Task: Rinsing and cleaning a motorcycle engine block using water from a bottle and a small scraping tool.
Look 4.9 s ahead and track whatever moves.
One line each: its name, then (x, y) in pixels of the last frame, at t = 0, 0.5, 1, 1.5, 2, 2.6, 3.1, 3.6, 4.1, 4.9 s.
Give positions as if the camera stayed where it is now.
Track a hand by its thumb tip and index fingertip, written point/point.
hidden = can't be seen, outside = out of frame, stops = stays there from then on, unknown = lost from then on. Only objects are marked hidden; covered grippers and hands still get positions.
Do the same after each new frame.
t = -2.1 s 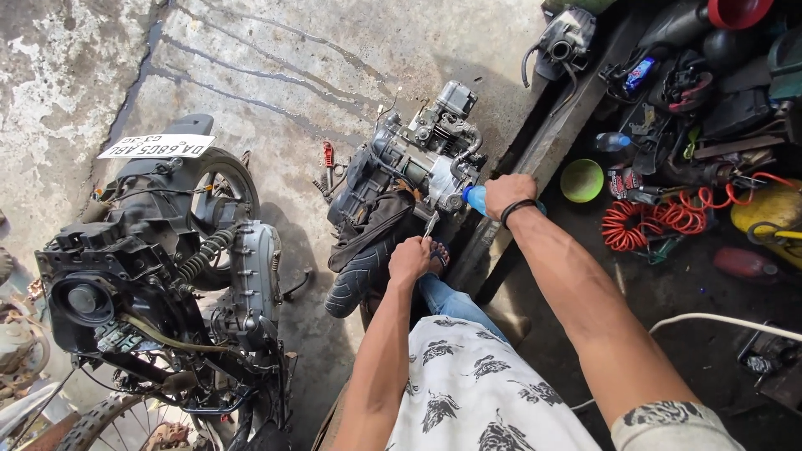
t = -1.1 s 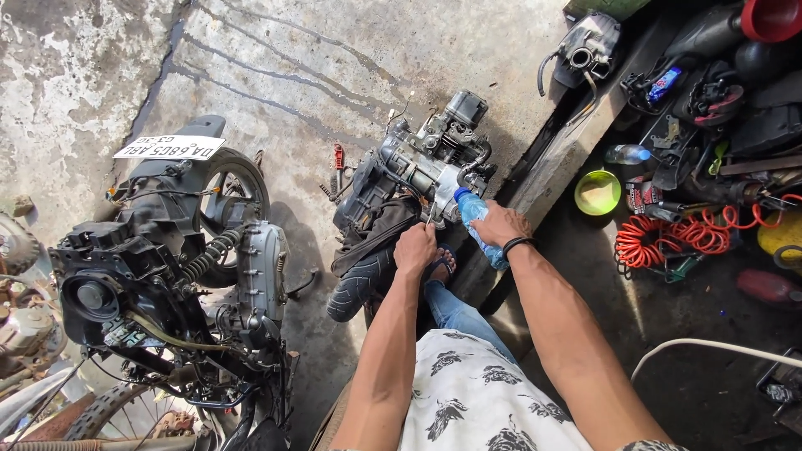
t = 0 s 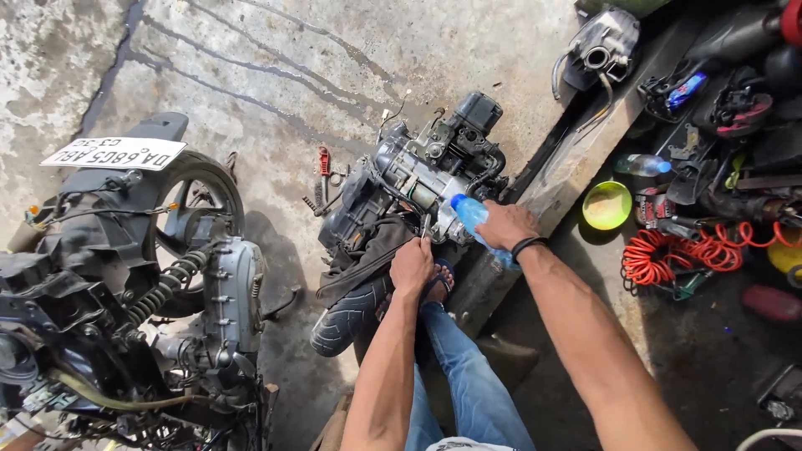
blue plastic water bottle: (484, 228) (477, 238) (480, 211) (502, 198) (502, 175) (507, 208) (545, 196) (567, 176) (562, 166) (559, 165)
small white cleaning brush: (425, 233) (411, 243) (426, 232) (438, 220) (455, 201) (451, 191) (451, 196) (481, 208) (486, 221) (508, 205)
left hand: (425, 238)/(425, 250) (410, 252)/(413, 263) (423, 238)/(425, 249) (438, 226)/(441, 241) (453, 211)/(456, 222) (458, 201)/(461, 199) (461, 206)/(461, 203) (493, 211)/(491, 214) (497, 222)/(499, 226) (518, 212)/(520, 215)
right hand: (478, 223)/(486, 202) (477, 244)/(484, 220) (479, 215)/(494, 196) (510, 201)/(509, 178) (520, 165)/(521, 173) (522, 221)/(513, 189) (555, 209)/(556, 187) (582, 179)/(570, 164) (573, 172)/(561, 152) (566, 176)/(558, 152)

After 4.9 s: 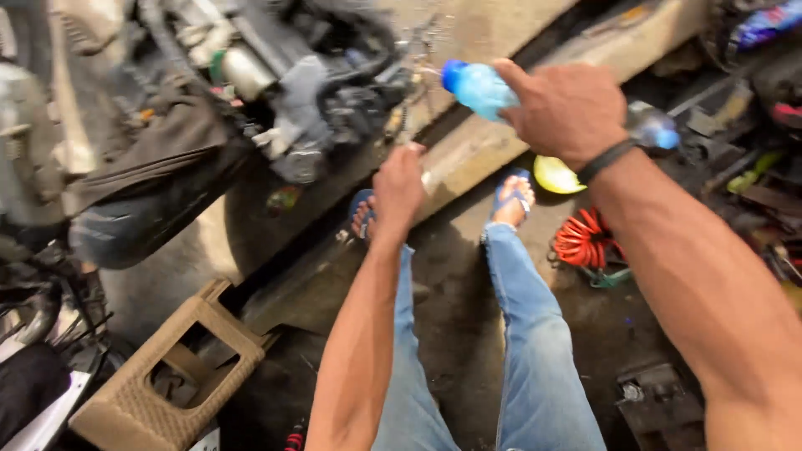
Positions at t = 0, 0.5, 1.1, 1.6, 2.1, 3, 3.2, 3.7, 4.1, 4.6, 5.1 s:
blue plastic water bottle: (495, 95) (519, 100) (526, 103) (549, 93) (531, 87) hidden hidden hidden hidden hidden hidden
small white cleaning brush: (406, 135) (439, 150) (443, 154) (446, 157) (432, 179) (217, 313) (168, 288) (180, 101) outside outside outside
left hand: (412, 153)/(423, 156) (444, 165)/(455, 170) (449, 165)/(459, 170) (455, 168)/(466, 170) (446, 184)/(453, 173) (221, 330)/(248, 294) (174, 321)/(223, 281) (134, 27)/(225, 19) outside outside unknown
right hand: (499, 119)/(503, 68) (521, 121)/(527, 71) (527, 123)/(535, 75) (542, 125)/(567, 63) (544, 105)/(548, 54) unknown

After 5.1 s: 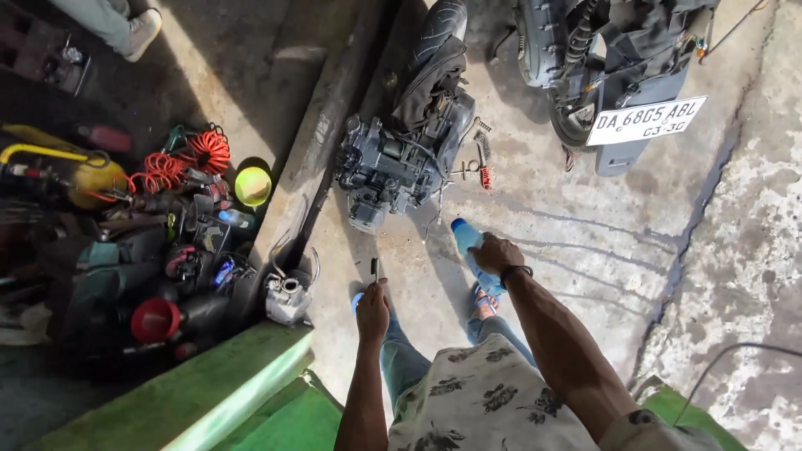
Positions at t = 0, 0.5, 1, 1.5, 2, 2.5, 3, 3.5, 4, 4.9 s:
blue plastic water bottle: (477, 256) (479, 270) (451, 279) (437, 251) (435, 258) (430, 259) (428, 253) (426, 240) (423, 250) (412, 253)
small white cleaning brush: (376, 274) (400, 295) (389, 282) (402, 242) (397, 228) (395, 228) (396, 226) (406, 236) (407, 241) (380, 244)
left hand: (379, 282)/(387, 276) (404, 306)/(412, 301) (390, 291)/(399, 289) (404, 249)/(409, 246) (397, 237)/(401, 234) (395, 236)/(399, 233) (396, 236)/(401, 232) (412, 241)/(415, 241) (412, 247)/(415, 252) (381, 252)/(383, 255)
right hand: (469, 246)/(483, 237) (468, 265)/(483, 252) (439, 273)/(457, 265) (434, 245)/(443, 241) (432, 256)/(440, 246) (427, 256)/(436, 246) (423, 254)/(432, 243) (415, 249)/(425, 232) (418, 250)/(427, 239) (404, 245)/(418, 237)

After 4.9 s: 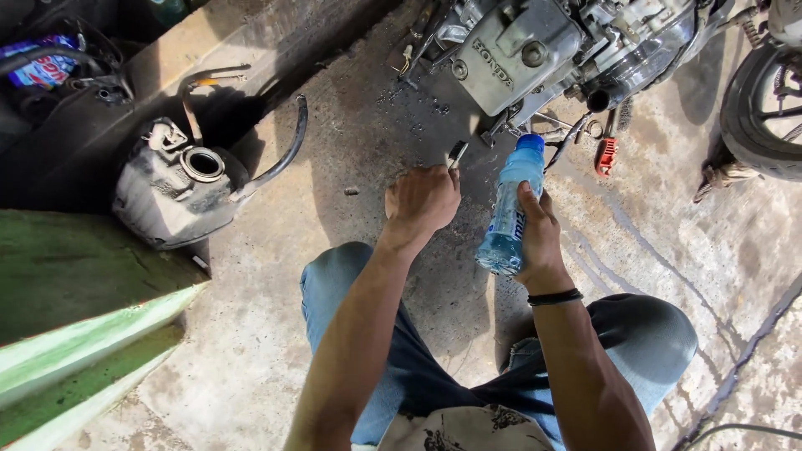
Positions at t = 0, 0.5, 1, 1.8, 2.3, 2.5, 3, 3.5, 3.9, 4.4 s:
blue plastic water bottle: (514, 207) (492, 176) (483, 212) (492, 224) (468, 229) (468, 228) (465, 219) (471, 217) stops
small white cleaning brush: (452, 160) (450, 132) (445, 151) (439, 177) stops
left hand: (453, 175)/(439, 189) (442, 145)/(439, 160) (421, 167)/(425, 173) (423, 185)/(420, 202) (413, 194)/(410, 208) (414, 193)/(411, 206) stops
right hand: (525, 179)/(532, 183) (489, 154)/(513, 147) (490, 186)/(499, 166) (467, 222)/(491, 216) (450, 223)/(476, 217) (450, 222)/(472, 220) (442, 217)/(470, 213) (449, 217)/(483, 205) (458, 216)/(489, 203) (452, 218)/(484, 204)

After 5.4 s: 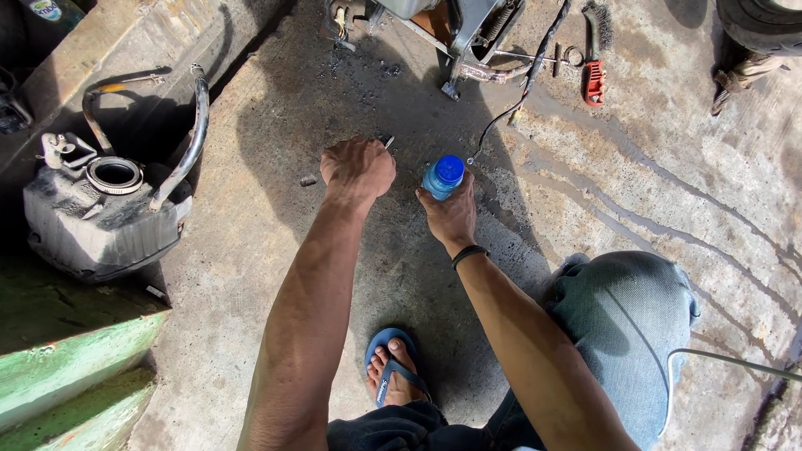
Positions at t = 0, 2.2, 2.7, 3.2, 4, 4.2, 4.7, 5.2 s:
blue plastic water bottle: (442, 179) hidden hidden (540, 125) (669, 148) (700, 150) (749, 147) (749, 147)
small white cleaning brush: (387, 143) (434, 124) (436, 121) (422, 119) (444, 173) (439, 167) (453, 152) (471, 157)
left hand: (371, 164)/(372, 174) (438, 144)/(418, 158) (435, 140)/(419, 159) (425, 136)/(410, 141) (436, 187)/(425, 196) (432, 181)/(421, 193) (450, 167)/(454, 179) (477, 148)/(483, 151)

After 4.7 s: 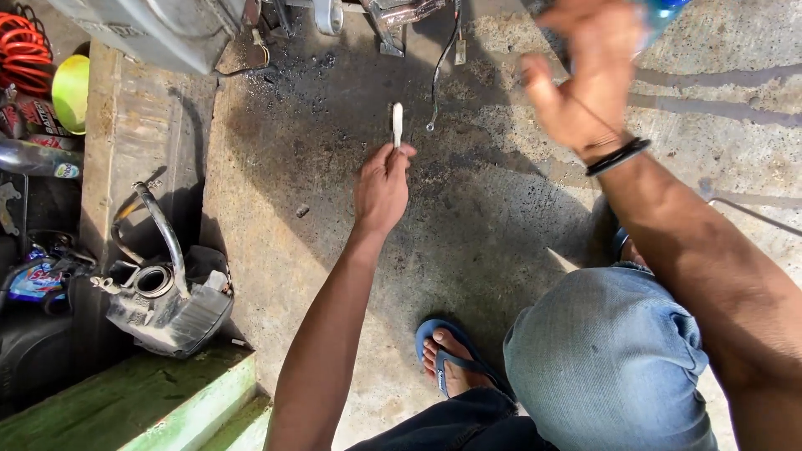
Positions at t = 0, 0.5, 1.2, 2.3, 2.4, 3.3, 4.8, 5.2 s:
small white cleaning brush: (397, 132) (396, 142) hidden outside outside outside outside outside
left hand: (399, 151)/(415, 157) (388, 136)/(410, 126) (339, 115)/(353, 95) outside outside outside/(263, 3) (283, 10)/(274, 7) (238, 11)/(250, 13)
right hand: (532, 51)/(551, 25) (428, 160)/(423, 167) (402, 72)/(414, 102) outside/(263, 16) (279, 0)/(264, 29) (289, 7)/(261, 44) (295, 3)/(258, 34) (288, 24)/(270, 59)

